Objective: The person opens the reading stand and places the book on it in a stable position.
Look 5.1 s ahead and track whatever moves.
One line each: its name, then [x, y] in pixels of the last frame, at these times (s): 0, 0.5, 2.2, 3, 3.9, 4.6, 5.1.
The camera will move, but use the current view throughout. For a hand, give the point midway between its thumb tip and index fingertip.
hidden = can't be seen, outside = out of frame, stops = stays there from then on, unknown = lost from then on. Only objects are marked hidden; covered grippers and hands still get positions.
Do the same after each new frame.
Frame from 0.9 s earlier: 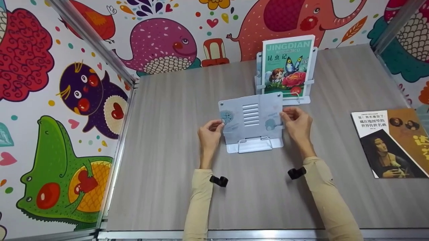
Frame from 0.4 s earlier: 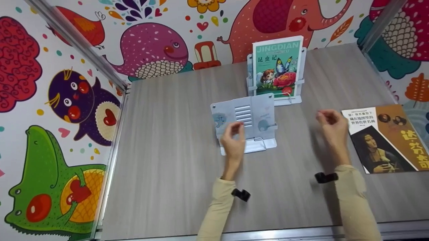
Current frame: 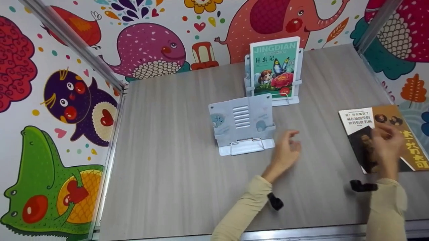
brown and white Da Vinci book: [383, 139] [379, 138] [355, 131] [316, 108] [258, 98] [245, 102] [244, 108]
left hand: [298, 140] [329, 155] [313, 144] [273, 124] [225, 121] [215, 126] [217, 130]
right hand: [376, 130] [404, 148] unknown

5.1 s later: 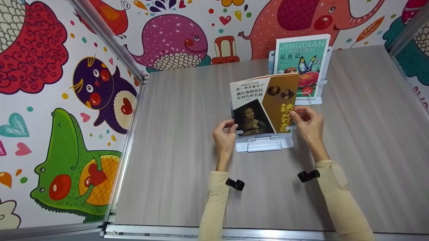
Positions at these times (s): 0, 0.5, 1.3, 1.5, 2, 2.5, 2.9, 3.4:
pale blue reading stand: [264, 140] [264, 140] [264, 140] [264, 140] [268, 144] [266, 142] [252, 138] [242, 130]
brown and white Da Vinci book: [265, 105] [263, 111] [263, 115] [263, 115] [263, 115] [260, 115] [244, 112] [235, 105]
left hand: [236, 126] [235, 129] [231, 138] [231, 142] [233, 142] [230, 142] [218, 141] [213, 136]
right hand: [292, 114] [290, 118] [294, 128] [295, 134] [294, 136] [291, 136] [276, 133] [266, 128]

